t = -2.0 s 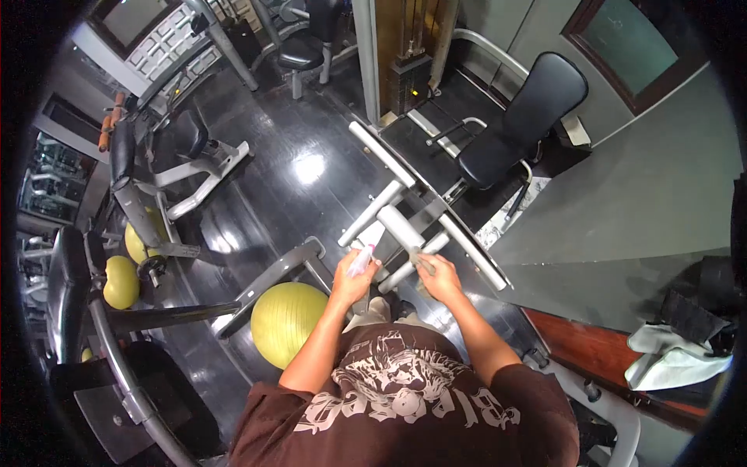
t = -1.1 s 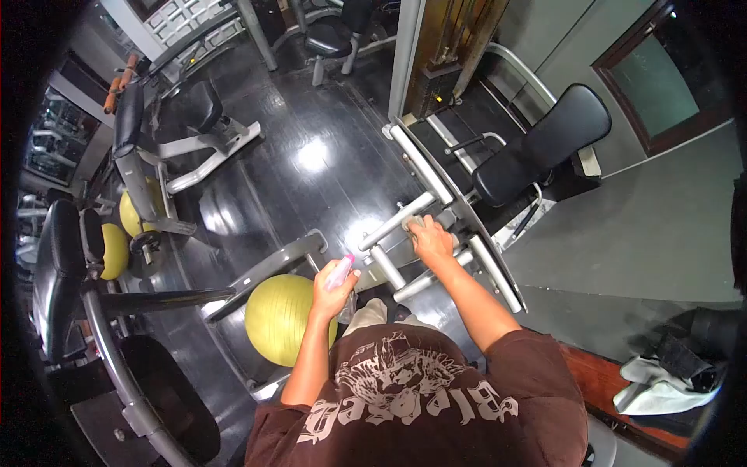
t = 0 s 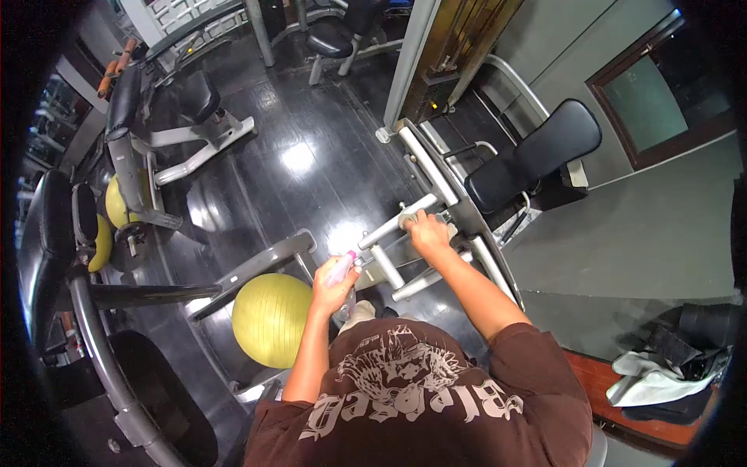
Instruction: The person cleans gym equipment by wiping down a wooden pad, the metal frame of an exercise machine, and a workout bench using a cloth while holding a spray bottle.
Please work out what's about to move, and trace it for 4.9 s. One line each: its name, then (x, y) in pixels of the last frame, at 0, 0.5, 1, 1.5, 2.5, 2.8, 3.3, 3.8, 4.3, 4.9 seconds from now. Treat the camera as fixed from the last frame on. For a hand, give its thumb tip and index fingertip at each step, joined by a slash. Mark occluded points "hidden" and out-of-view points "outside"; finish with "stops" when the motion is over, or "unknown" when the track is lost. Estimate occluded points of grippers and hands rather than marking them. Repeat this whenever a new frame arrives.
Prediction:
clear spray bottle with pink nozzle: (340, 271) (317, 265) (317, 269) (317, 272) (318, 272) (308, 278) (313, 283) (318, 285) stops
grey-beige cleaning cloth: (407, 221) (402, 228) (416, 243) (425, 258) (424, 230) (435, 228) (428, 262) (428, 263) (419, 245) (424, 252)
left hand: (359, 270)/(352, 268) (336, 263)/(331, 261) (336, 267)/(331, 264) (336, 272)/(331, 270) (337, 273)/(331, 271) (327, 278)/(322, 275) (334, 283)/(328, 280) (338, 285)/(331, 283) stops
right hand: (413, 230)/(408, 227) (408, 236)/(406, 236) (424, 253)/(418, 249) (436, 269)/(427, 262) (425, 248)/(426, 232) (438, 245)/(436, 231) (437, 274)/(428, 263) (430, 272)/(423, 269) (425, 257)/(417, 253) (428, 263)/(421, 258)

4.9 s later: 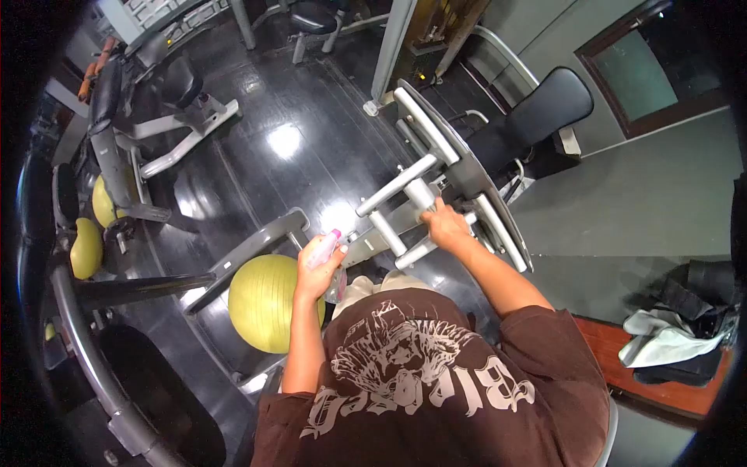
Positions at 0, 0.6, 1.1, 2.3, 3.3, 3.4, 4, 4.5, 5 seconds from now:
clear spray bottle with pink nozzle: (324, 250) (322, 253) (319, 248) (332, 252) (358, 290) (361, 293) (371, 296) (378, 282) (390, 276)
grey-beige cleaning cloth: (426, 214) (428, 217) (419, 192) (431, 216) (427, 191) (435, 197) (421, 188) (450, 233) (455, 245)
left hand: (345, 249)/(338, 248) (342, 251)/(335, 250) (339, 247)/(332, 246) (351, 254)/(345, 252) (378, 288)/(371, 289) (381, 291)/(374, 291) (389, 295)/(382, 295) (397, 281)/(387, 281) (405, 277)/(394, 276)
right hand: (432, 225)/(424, 221) (433, 230)/(425, 221) (423, 217)/(421, 206) (440, 227)/(431, 220) (437, 201)/(432, 194) (440, 206)/(437, 199) (425, 195)/(423, 183) (448, 227)/(448, 217) (454, 240)/(456, 232)

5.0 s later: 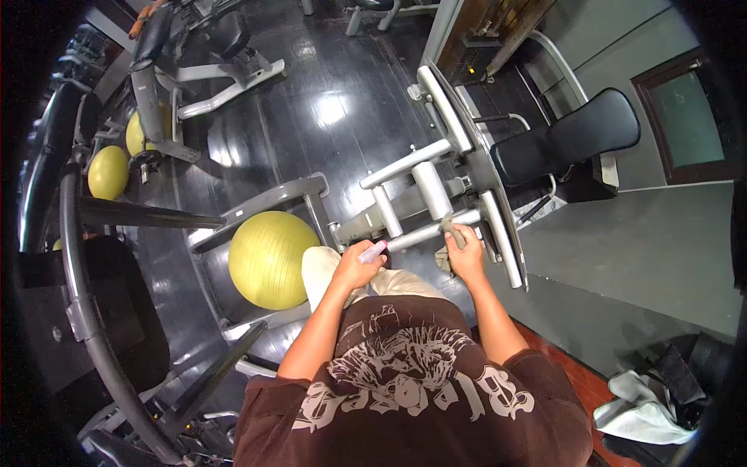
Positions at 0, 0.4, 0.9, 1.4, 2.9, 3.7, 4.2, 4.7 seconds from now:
clear spray bottle with pink nozzle: (371, 253) (364, 248) (328, 258) (323, 263) (335, 260) (315, 262) stops
grey-beige cleaning cloth: (448, 239) (414, 220) (389, 235) (385, 212) (392, 234) (370, 186) (369, 199) (387, 235)
left hand: (385, 258)/(376, 255) (375, 250)/(366, 250) (343, 257)/(337, 256) (340, 262)/(334, 262) (352, 259)/(345, 257) (331, 259)/(326, 259) stops
right hand: (449, 233)/(453, 226) (413, 222)/(414, 212) (399, 238)/(393, 236) (390, 216)/(382, 211) (391, 223)/(383, 217) (382, 194)/(373, 188) (382, 208)/(373, 204) (395, 234)/(390, 233)

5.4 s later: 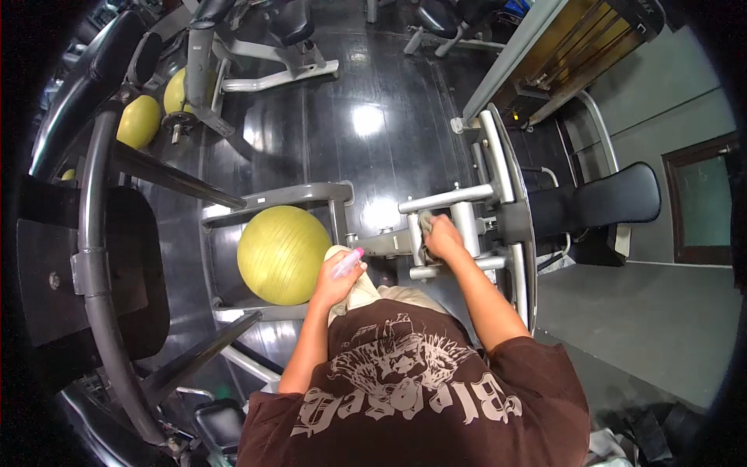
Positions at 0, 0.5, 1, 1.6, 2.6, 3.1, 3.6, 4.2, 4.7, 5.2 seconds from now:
clear spray bottle with pink nozzle: (347, 263) (377, 244) (439, 210) (426, 208) (393, 219) (390, 215) (375, 208) (366, 202) (369, 208) (365, 210)
grey-beige cleaning cloth: (426, 226) (422, 264) (457, 260) (481, 206) (469, 193) (485, 190) (485, 192) (480, 191) (486, 185) (469, 186)
left hand: (364, 267)/(358, 263) (391, 248)/(384, 245) (450, 218)/(442, 214) (439, 215)/(430, 210) (411, 224)/(402, 222) (408, 222)/(400, 217) (394, 216)/(386, 214) (384, 209)/(377, 207) (386, 216)/(380, 213) (382, 218)/(377, 214)
right hand: (428, 234)/(430, 222) (422, 269)/(422, 258) (457, 251)/(462, 242) (479, 209)/(486, 196) (462, 211)/(467, 191) (468, 208)/(480, 187) (470, 206)/(490, 189) (468, 201)/(485, 186) (472, 198)/(490, 184) (466, 198)/(483, 183)

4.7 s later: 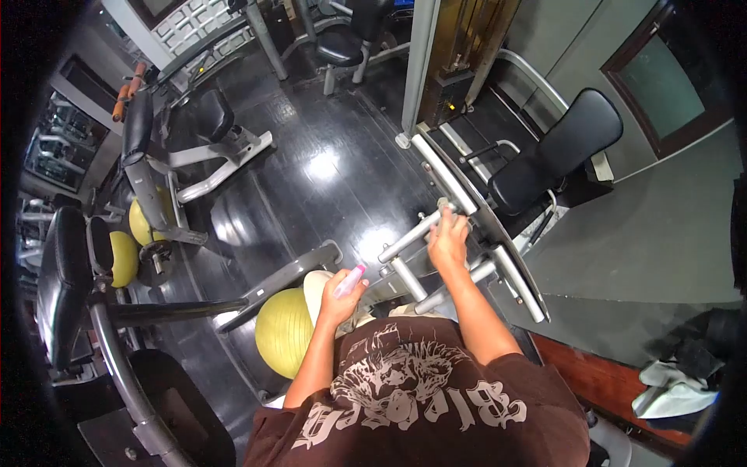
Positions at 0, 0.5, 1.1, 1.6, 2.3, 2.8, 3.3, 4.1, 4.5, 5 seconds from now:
clear spray bottle with pink nozzle: (349, 281) (347, 285) (349, 287) (355, 288) (358, 280) (361, 276) (354, 278) (341, 283) (333, 289) (342, 295)
grey-beige cleaning cloth: (445, 208) (429, 217) (425, 226) (425, 225) (449, 214) (441, 212) (447, 206) (426, 217) (387, 244) (389, 243)
left hand: (367, 282)/(361, 281) (364, 285)/(358, 283) (366, 288)/(359, 288) (373, 288)/(366, 288) (377, 281)/(369, 281) (380, 278)/(372, 278) (372, 279)/(365, 279) (358, 282)/(352, 282) (351, 287)/(345, 287) (360, 293)/(354, 291)
right hand: (437, 226)/(447, 205) (432, 229)/(440, 208) (433, 240)/(433, 218) (431, 249)/(427, 223) (441, 235)/(445, 212) (439, 237)/(441, 213) (441, 239)/(441, 213) (419, 237)/(423, 224) (398, 261)/(389, 243) (383, 260)/(383, 249)

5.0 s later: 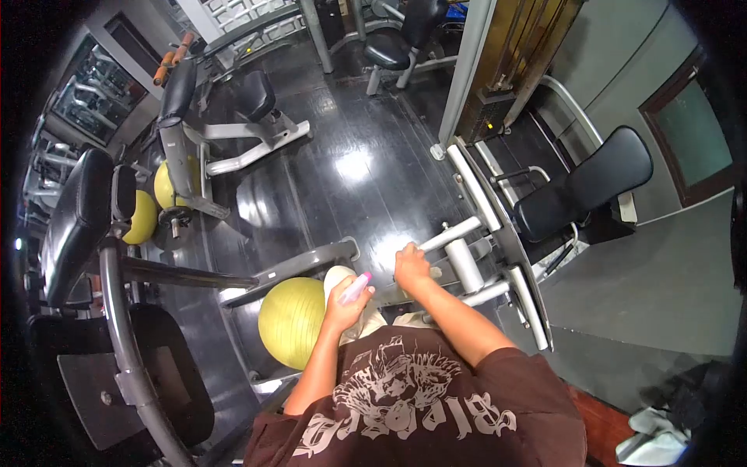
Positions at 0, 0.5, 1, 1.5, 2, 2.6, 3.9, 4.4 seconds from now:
clear spray bottle with pink nozzle: (355, 288) (366, 281) (397, 231) (408, 177) (430, 174) (408, 154) (391, 162) (391, 163)
grey-beige cleaning cloth: (410, 248) (405, 255) (444, 252) (447, 227) (472, 225) (481, 222) (486, 218) (482, 213)
left hand: (373, 289)/(367, 286) (384, 283)/(377, 282) (413, 240)/(408, 237) (418, 186)/(414, 183) (438, 183)/(434, 177) (421, 164)/(413, 160) (400, 173)/(399, 169) (402, 174)/(400, 168)
right hand: (400, 263)/(402, 252) (404, 273)/(405, 266) (456, 243)/(448, 232) (454, 224)/(461, 218) (482, 227)/(503, 232) (491, 222)/(506, 233) (477, 209)/(497, 211) (477, 212)/(500, 217)

